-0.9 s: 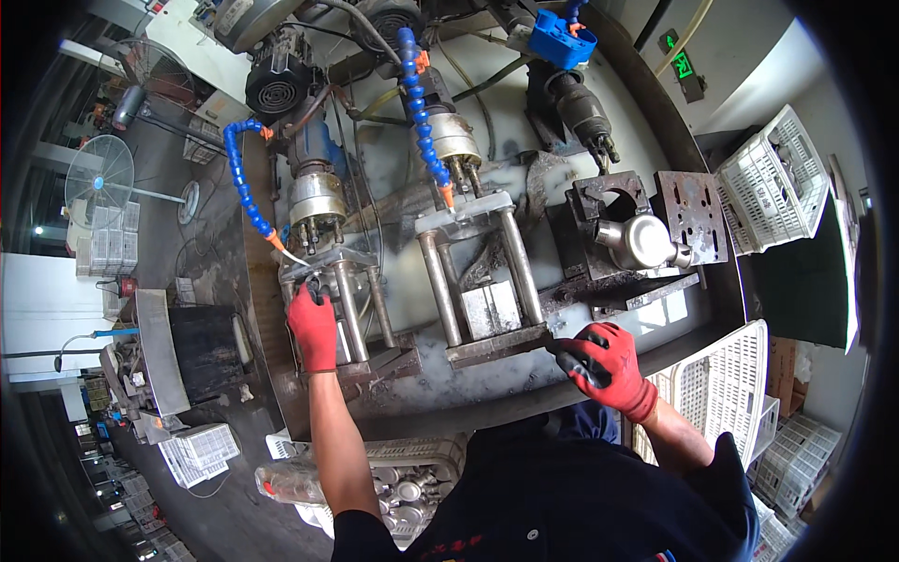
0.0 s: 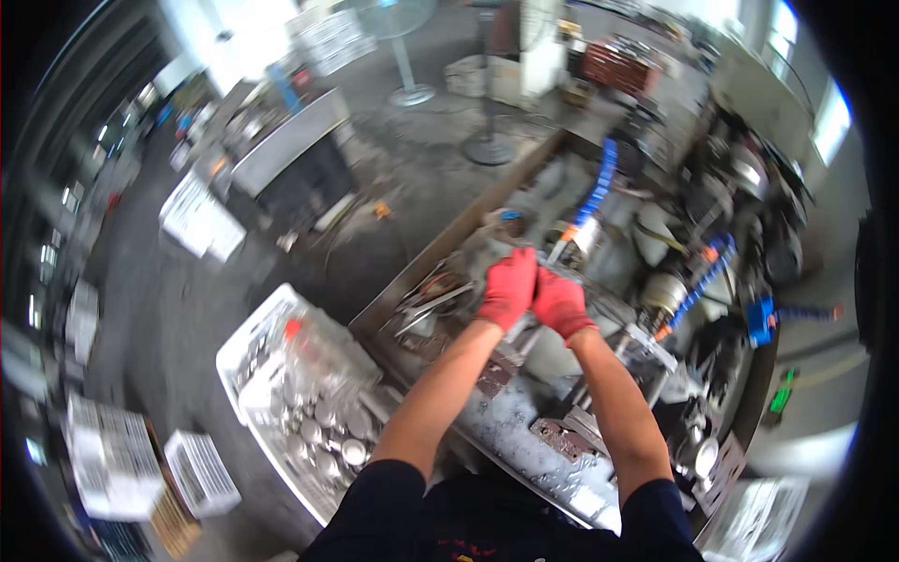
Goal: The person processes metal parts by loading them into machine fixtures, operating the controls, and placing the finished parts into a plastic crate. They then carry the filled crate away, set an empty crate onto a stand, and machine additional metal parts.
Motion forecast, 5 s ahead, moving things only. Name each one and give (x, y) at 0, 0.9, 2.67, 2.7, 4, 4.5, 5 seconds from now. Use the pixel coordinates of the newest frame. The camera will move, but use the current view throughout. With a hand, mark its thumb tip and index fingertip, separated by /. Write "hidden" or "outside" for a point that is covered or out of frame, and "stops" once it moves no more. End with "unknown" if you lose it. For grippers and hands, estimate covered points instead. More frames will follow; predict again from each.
round metal valve casting: (698, 455) (698, 455) outside outside hidden hidden hidden
round metal valve casting: hidden hidden hidden hidden (349, 503) (355, 502) (331, 478)
left hand: (523, 265)/(522, 258) (371, 425)/(369, 399) (426, 513)/(430, 506) (425, 514)/(429, 507) (344, 515)/(350, 495) (357, 504)/(349, 485) (341, 481)/(335, 478)
right hand: (523, 289)/(532, 274) (579, 345)/(595, 317) (597, 561)/outside (597, 560)/outside outside (625, 531)/(642, 519) (597, 480)/(618, 459)

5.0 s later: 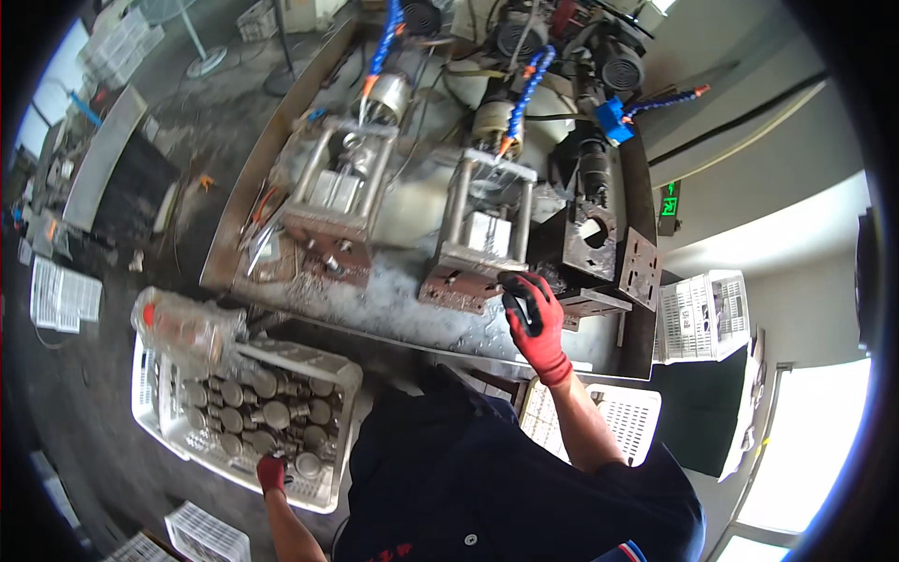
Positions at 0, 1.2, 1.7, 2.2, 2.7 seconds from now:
round metal valve casting: (278, 458) (494, 176) (473, 188) (467, 191) (465, 188)
left hand: (287, 455)/(282, 456) (467, 179)/(467, 155) (467, 199)/(458, 174) (474, 202)/(462, 181) (466, 199)/(461, 180)
right hand: (507, 309)/(516, 277) (569, 339)/(577, 324) stops

